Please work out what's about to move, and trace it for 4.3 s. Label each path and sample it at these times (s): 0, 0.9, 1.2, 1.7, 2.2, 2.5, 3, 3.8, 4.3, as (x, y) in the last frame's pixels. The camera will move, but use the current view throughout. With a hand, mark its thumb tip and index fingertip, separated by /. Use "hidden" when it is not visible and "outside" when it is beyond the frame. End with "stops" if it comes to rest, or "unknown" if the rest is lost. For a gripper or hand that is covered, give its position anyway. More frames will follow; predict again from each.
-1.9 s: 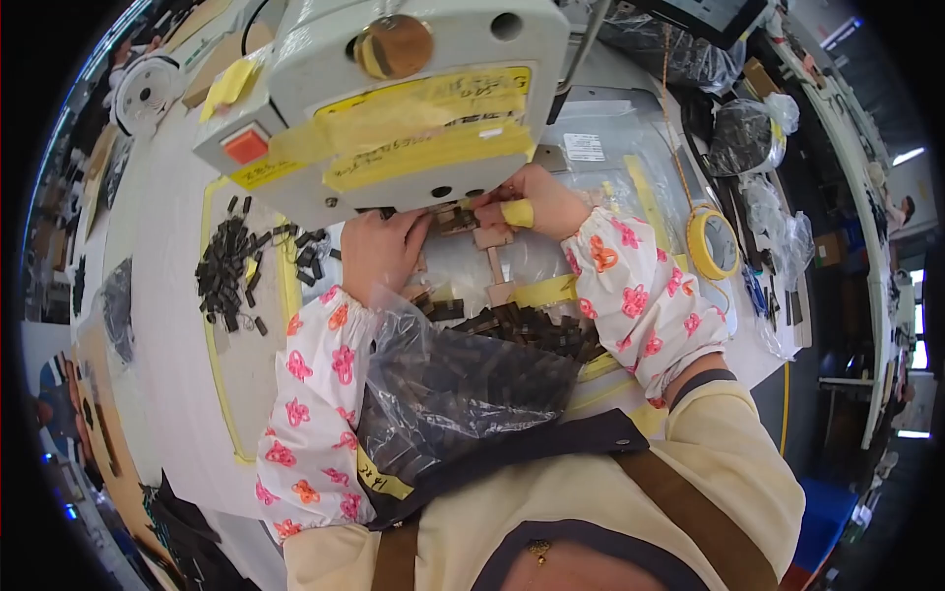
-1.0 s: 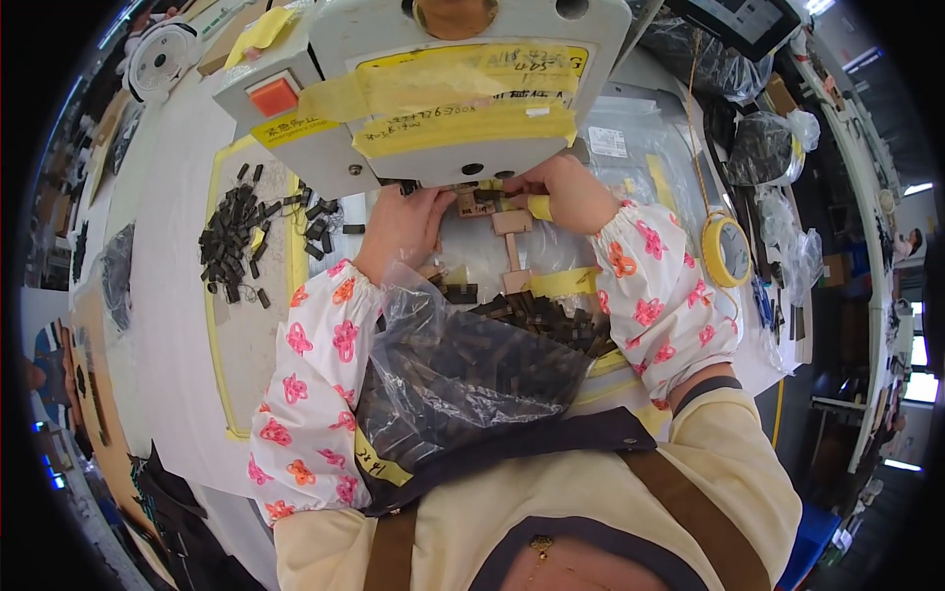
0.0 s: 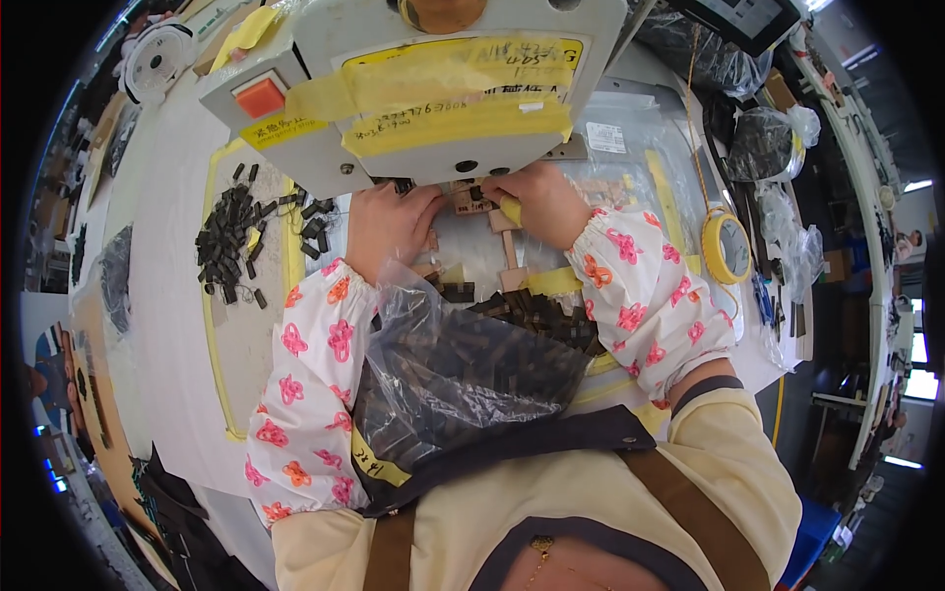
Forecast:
left hand: (430, 200)/(428, 194) (427, 227)/(455, 201) (420, 224)/(447, 190) (398, 211)/(421, 191) (401, 209)/(425, 185) (402, 208)/(424, 185) (300, 173)/(301, 169) (413, 191)/(413, 181) (419, 193)/(418, 178)
right hand: (500, 195)/(487, 186) (498, 202)/(482, 195) (490, 210)/(486, 207) (470, 202)/(473, 199) (466, 197)/(467, 193) (471, 205)/(470, 200) (453, 264)/(443, 253) (436, 289)/(432, 280) (466, 208)/(467, 203)

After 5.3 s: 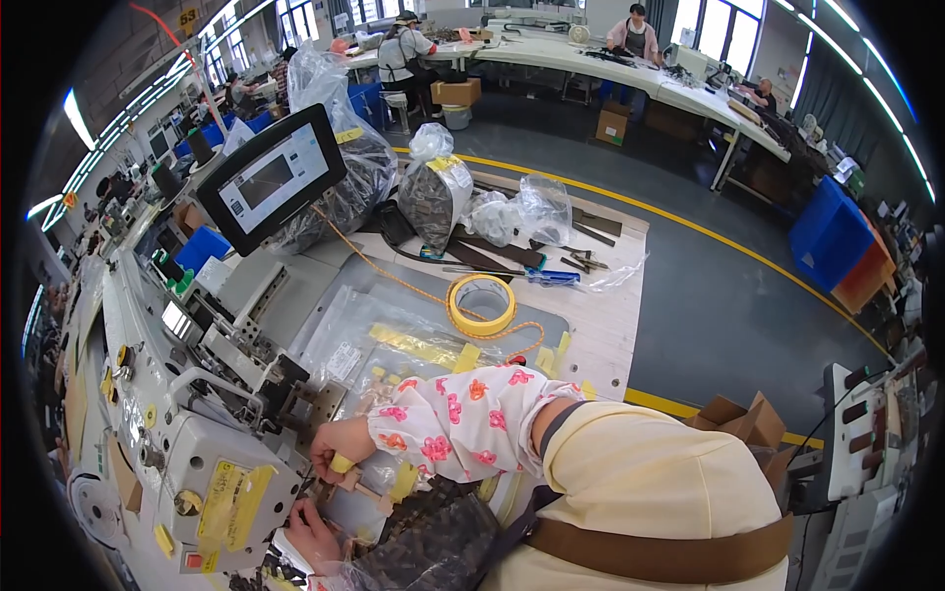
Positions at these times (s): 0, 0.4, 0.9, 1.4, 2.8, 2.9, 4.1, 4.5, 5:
small dark leather strip: (314, 485) (315, 486) (316, 485) (317, 485) (317, 485) (318, 485) (329, 476) stops
left hand: (307, 499)/(310, 502) (308, 501)/(309, 503) (319, 502)/(316, 497) (330, 503)/(324, 502) (320, 502)/(321, 505) stops
right hand: (332, 482)/(331, 478) (332, 481)/(330, 475) (330, 478)/(329, 474) (333, 480)/(329, 474) (332, 480)/(330, 473) (333, 480)/(331, 473) (343, 461)/(334, 459) (351, 447)/(345, 451) (343, 448)/(335, 451)

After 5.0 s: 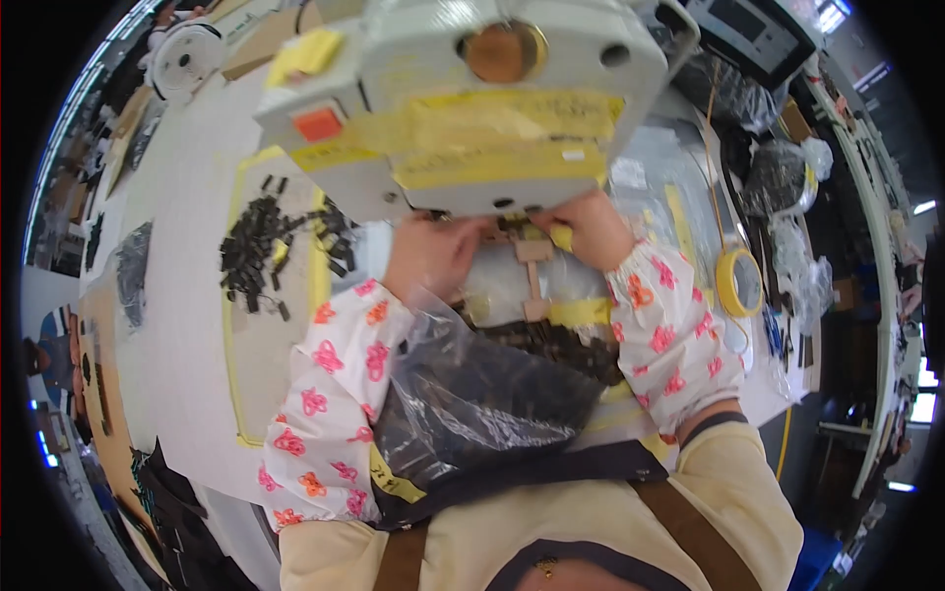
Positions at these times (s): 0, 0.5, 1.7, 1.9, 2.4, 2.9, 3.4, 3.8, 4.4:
left hand: (477, 232)/(488, 224) (491, 253)/(519, 236) (483, 239)/(498, 236) (480, 239)/(498, 233) (475, 243)/(499, 227) (452, 245)/(479, 227) (447, 239)/(473, 221) (451, 237)/(473, 220) (444, 229)/(453, 214)
right hand: (549, 228)/(541, 223) (540, 235)/(529, 224) (539, 239)/(522, 231) (538, 240)/(522, 231) (538, 243)/(525, 236) (514, 234)/(512, 230) (504, 236)/(502, 232) (509, 238)/(506, 233) (508, 249)/(504, 235)

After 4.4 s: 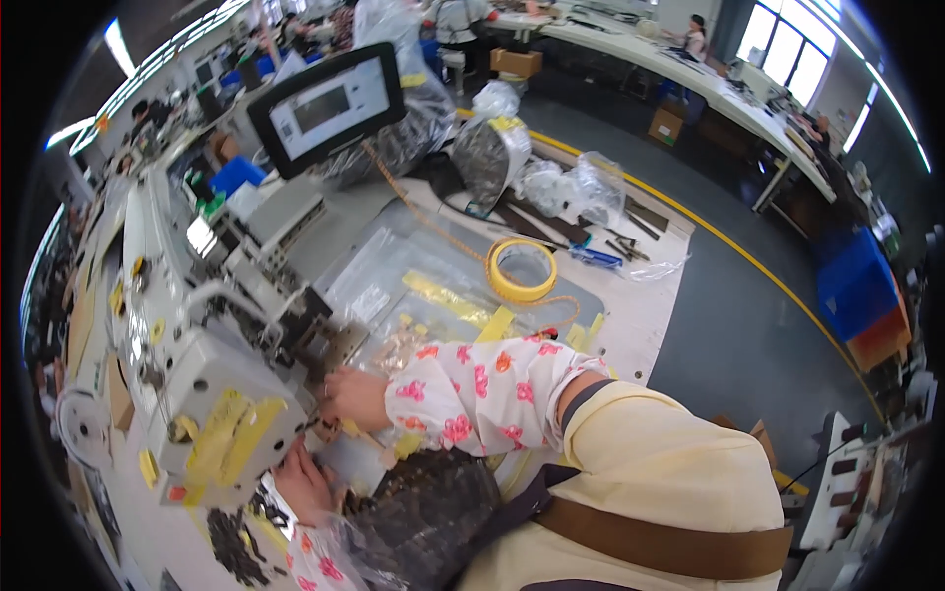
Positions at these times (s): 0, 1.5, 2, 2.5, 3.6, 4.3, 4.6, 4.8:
small dark leather strip: hidden (335, 429) (332, 424) (333, 420) (340, 409) (331, 416) stops
left hand: (303, 448)/(301, 432) (312, 441)/(306, 423) (322, 438)/(328, 438) (325, 436)/(324, 431) (321, 440)/(322, 434) (321, 442)/(326, 426) stops
right hand: (350, 422)/(338, 417) (340, 423)/(342, 421) (343, 418)/(336, 412) (347, 407)/(340, 403) (360, 392)/(349, 393) (354, 403)/(337, 407) (359, 405)/(344, 408) (358, 408)/(345, 413)

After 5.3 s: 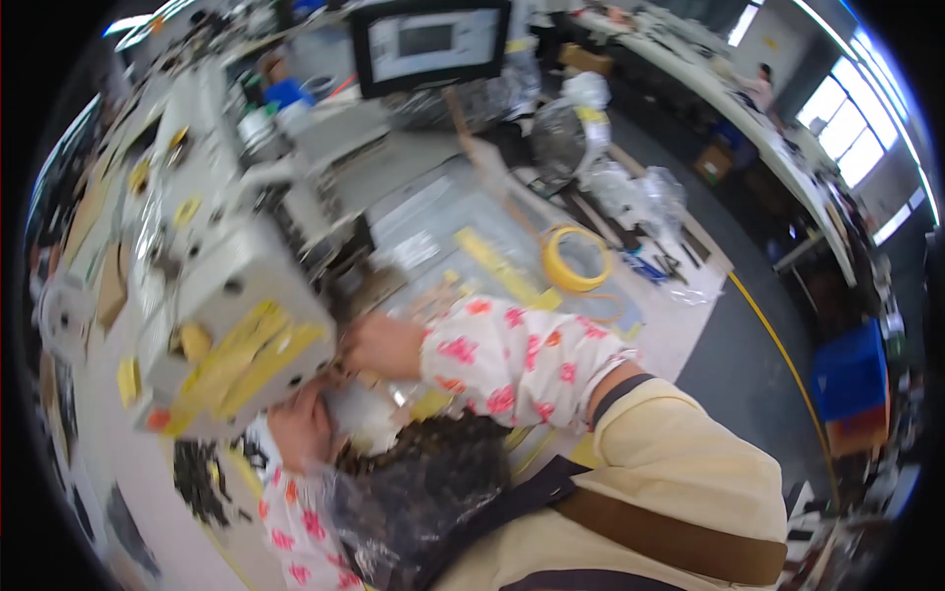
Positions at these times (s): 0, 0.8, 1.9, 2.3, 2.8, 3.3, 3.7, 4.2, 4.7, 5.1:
small dark leather strip: hidden hidden hidden hidden hidden (354, 354) (354, 355) (349, 356) (324, 368) (323, 359)
left hand: (314, 395)/(325, 376) (301, 393)/(311, 375) (260, 400)/(253, 391) (308, 374)/(305, 366) (308, 385)/(304, 383) (314, 374)/(309, 365) (322, 378)/(319, 367) (313, 377)/(315, 367) (299, 389)/(298, 375) (288, 391)/(294, 370)
right hand: (362, 366)/(359, 363) (350, 361)/(346, 356) (363, 477)/(356, 466) (356, 474)/(349, 470) (365, 478)/(362, 472) (368, 344)/(364, 338) (379, 346)/(368, 340) (377, 340)/(366, 339) (360, 353)/(357, 351) (360, 351)/(356, 349)

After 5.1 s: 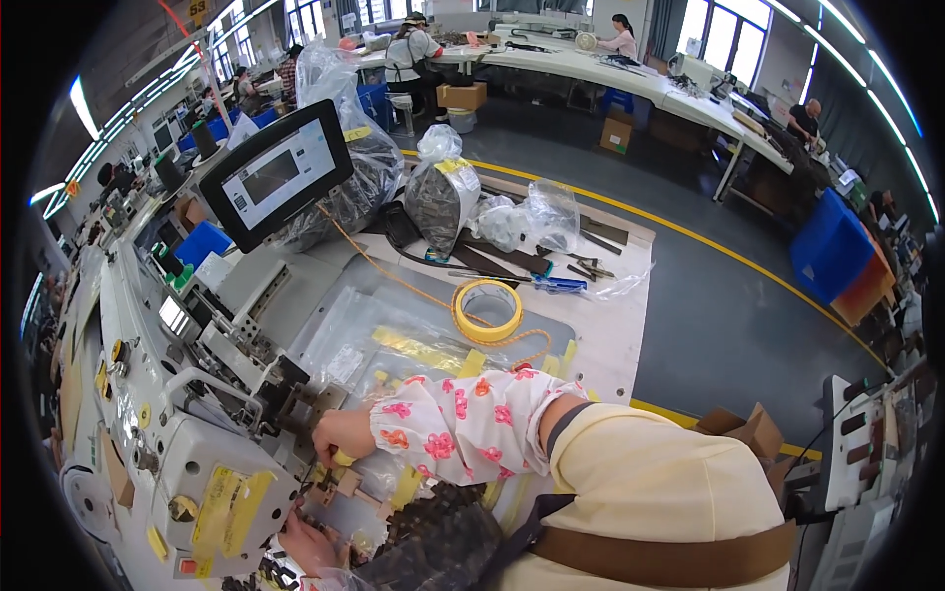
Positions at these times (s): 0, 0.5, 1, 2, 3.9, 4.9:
small dark leather strip: (310, 483) (315, 484) (311, 483) (327, 469) (328, 481) hidden
left hand: (296, 519)/(295, 499) (310, 510)/(309, 500) (313, 515)/(314, 498) (310, 504)/(311, 491) (322, 510)/(324, 487) (310, 515)/(309, 494)

